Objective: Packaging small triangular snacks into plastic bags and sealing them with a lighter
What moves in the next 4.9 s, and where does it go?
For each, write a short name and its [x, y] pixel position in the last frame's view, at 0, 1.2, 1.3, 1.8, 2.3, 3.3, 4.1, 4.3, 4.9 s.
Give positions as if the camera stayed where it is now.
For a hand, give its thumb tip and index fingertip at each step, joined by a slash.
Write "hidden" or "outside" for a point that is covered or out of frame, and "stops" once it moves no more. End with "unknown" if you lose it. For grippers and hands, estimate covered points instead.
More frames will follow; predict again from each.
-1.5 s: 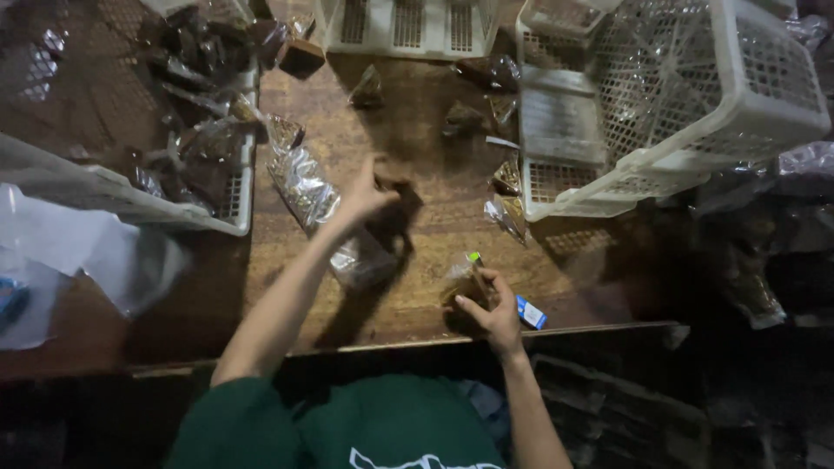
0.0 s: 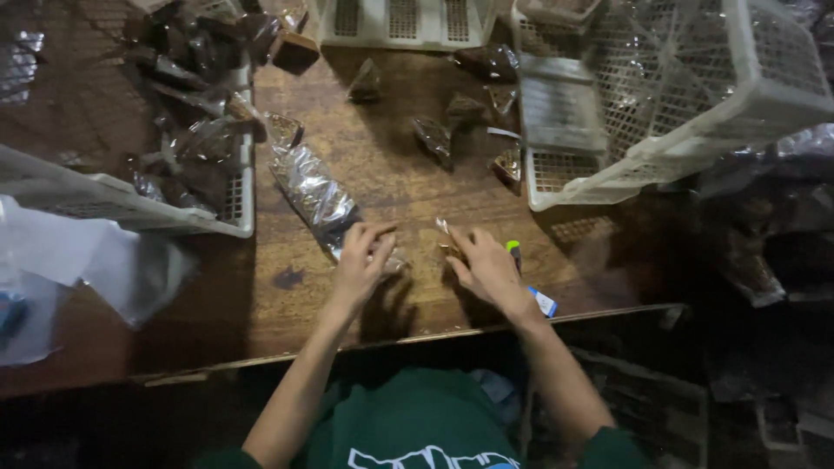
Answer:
clear plastic bag filled with snacks: [326, 208] [326, 202] [327, 206] [321, 202] [327, 202] [332, 218] [357, 261] [398, 293] [399, 290]
wrapped triangular snack: [453, 248] [362, 264] [371, 255] [359, 250] [364, 240] [353, 247] hidden hidden hidden
left hand: [393, 241]/[394, 225] [361, 279]/[361, 266] [359, 287]/[352, 276] [352, 276]/[344, 255] [355, 273]/[355, 270] [375, 294]/[369, 302] [389, 271]/[397, 224] [427, 288]/[429, 257] [428, 265]/[439, 240]
right hand: [447, 258]/[449, 227] [370, 275]/[370, 263] [376, 262]/[376, 244] [353, 265]/[355, 246] [381, 241]/[380, 234] [355, 261]/[359, 249] [399, 256]/[356, 255] [430, 255]/[392, 252] [495, 310]/[445, 319]

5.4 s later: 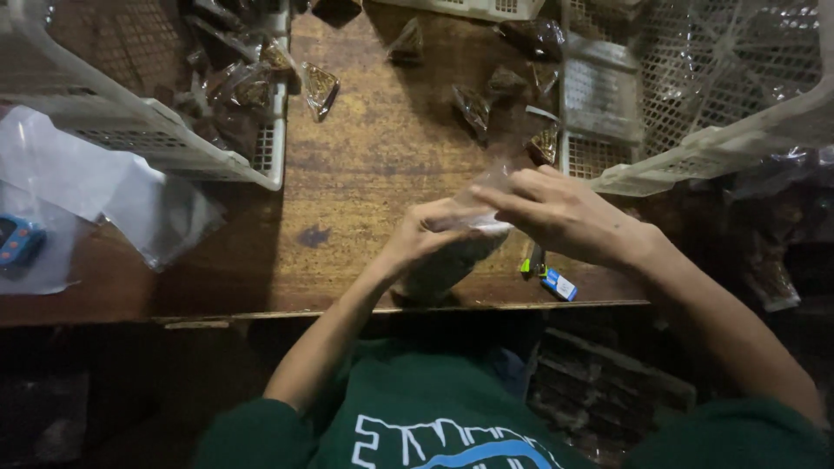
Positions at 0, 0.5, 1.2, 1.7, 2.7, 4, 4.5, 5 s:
clear plastic bag filled with snacks: [446, 250] [431, 208] [429, 181] [441, 186] [451, 189] [436, 184] stops
green and black stapler: [533, 259] [533, 259] [533, 259] [533, 259] [533, 259] [508, 205] [515, 202] [516, 187]
left hand: [479, 234]/[483, 215] [451, 212]/[441, 170] [435, 211]/[429, 214] [430, 226]/[432, 226] [443, 243]/[440, 226] [473, 222]/[467, 219] [475, 216]/[472, 210] [448, 189]/[444, 183]
right hand: [510, 216]/[489, 209] [450, 167]/[473, 172] [443, 196]/[472, 162] [434, 238]/[435, 216] [441, 239]/[444, 240] [513, 177]/[495, 195] [541, 159]/[507, 191] [503, 171]/[507, 189]

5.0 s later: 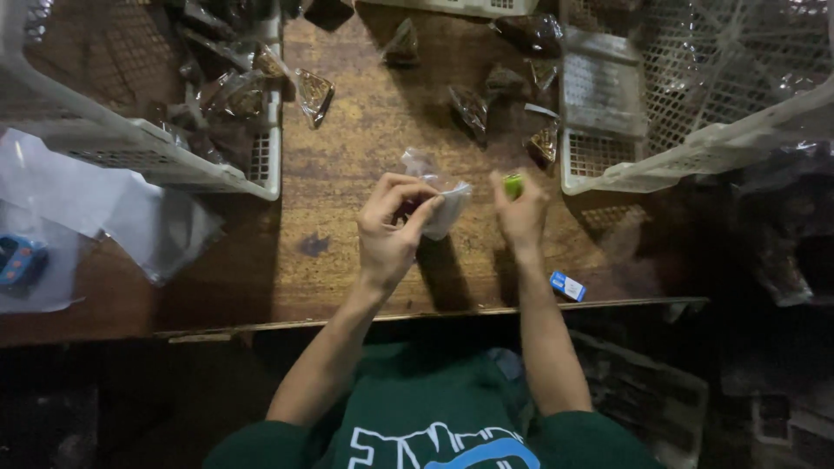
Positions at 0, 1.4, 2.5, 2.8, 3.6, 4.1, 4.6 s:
green and black stapler: [513, 186] [489, 212] stops
clear plastic bag: hidden hidden [339, 249] [407, 227] [426, 210] [369, 59] [397, 165]
left hand: [440, 196]/[437, 191] [365, 263]/[370, 253] [368, 264]/[365, 262] [400, 269]/[384, 235] [386, 178]/[375, 171] [346, 79]/[355, 68] [412, 252]/[422, 229]

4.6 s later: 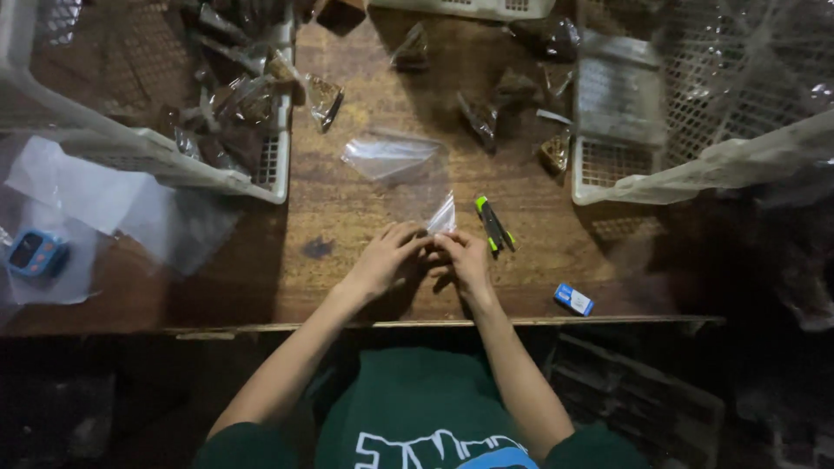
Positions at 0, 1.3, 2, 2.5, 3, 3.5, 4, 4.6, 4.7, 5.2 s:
clear plastic bag: [404, 180] [411, 187] [411, 187] [411, 187] [404, 187] [409, 182] [408, 189] [402, 191] [399, 190] [372, 191]
wrapped triangular snack: [478, 120] [501, 148] [493, 228] [474, 224] [487, 234] [506, 230] [480, 273] [439, 238] [436, 229] [410, 228]
wrapped triangular snack: [325, 100] [325, 100] [339, 112] [439, 210] hidden hidden hidden hidden hidden hidden
left hand: [416, 266]/[427, 244] [502, 177]/[510, 137] [347, 132]/[340, 106] [438, 206]/[444, 199] [425, 261]/[428, 235] [431, 242]/[436, 222] [417, 251]/[423, 232] [421, 257]/[410, 257] [429, 262]/[419, 268] [437, 273]/[427, 280]
right hand: [430, 239]/[431, 239] [503, 222]/[522, 206] [483, 239]/[493, 212] [461, 231]/[467, 189] [491, 236]/[492, 208] [509, 255]/[494, 223] [460, 278]/[448, 248] [448, 232]/[448, 216] [446, 230]/[449, 217] [433, 239]/[439, 229]

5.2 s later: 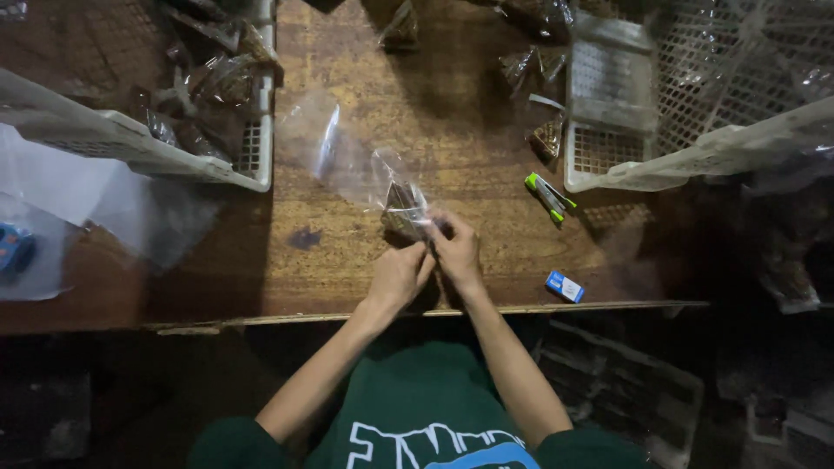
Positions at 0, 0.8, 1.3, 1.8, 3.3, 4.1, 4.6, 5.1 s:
clear plastic bag: [362, 172] [358, 176] [362, 164] [362, 164] [362, 164] [364, 166] [371, 165] [384, 152]
wrapped triangular snack: [404, 211] [407, 204] [417, 194] [417, 194] [417, 194] [393, 196] [394, 194] hidden
wrapped triangular snack: [517, 69] [517, 69] [517, 69] [542, 51] [503, 177] hidden hidden hidden
wrapped triangular snack: [550, 65] [550, 65] [550, 65] [552, 69] [523, 135] stops
dark wrapped triangular snack: [537, 17] [537, 17] [537, 17] [528, 19] [533, 226] [477, 238] [443, 238] [418, 205]
left hand: [431, 257]/[421, 264] [403, 184]/[392, 180] [444, 166]/[454, 125] [584, 39]/[572, 17] [500, 196]/[501, 168] [429, 254]/[418, 191] [438, 245]/[443, 215] [418, 227]/[423, 178]
right hand: [427, 222]/[433, 211] [410, 236]/[415, 217] [493, 259]/[497, 250] [542, 264]/[535, 271] [524, 229]/[534, 218] [478, 260]/[480, 223] [429, 251]/[445, 203] [429, 205]/[429, 220]

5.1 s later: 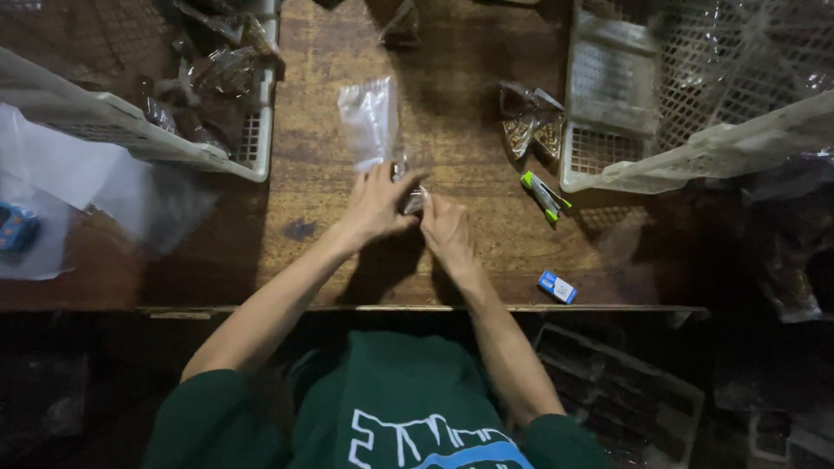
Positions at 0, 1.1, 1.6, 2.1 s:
clear plastic bag: [382, 146] [389, 153] [398, 181] [382, 176]
dark wrapped triangular snack: [413, 199] [386, 188] hidden hidden
left hand: [412, 221]/[418, 172] [397, 253]/[405, 237] [394, 137]/[380, 134] [405, 134]/[387, 115]
right hand: [423, 198]/[423, 214] [392, 200]/[391, 153] [402, 184]/[397, 157] [412, 219]/[413, 222]

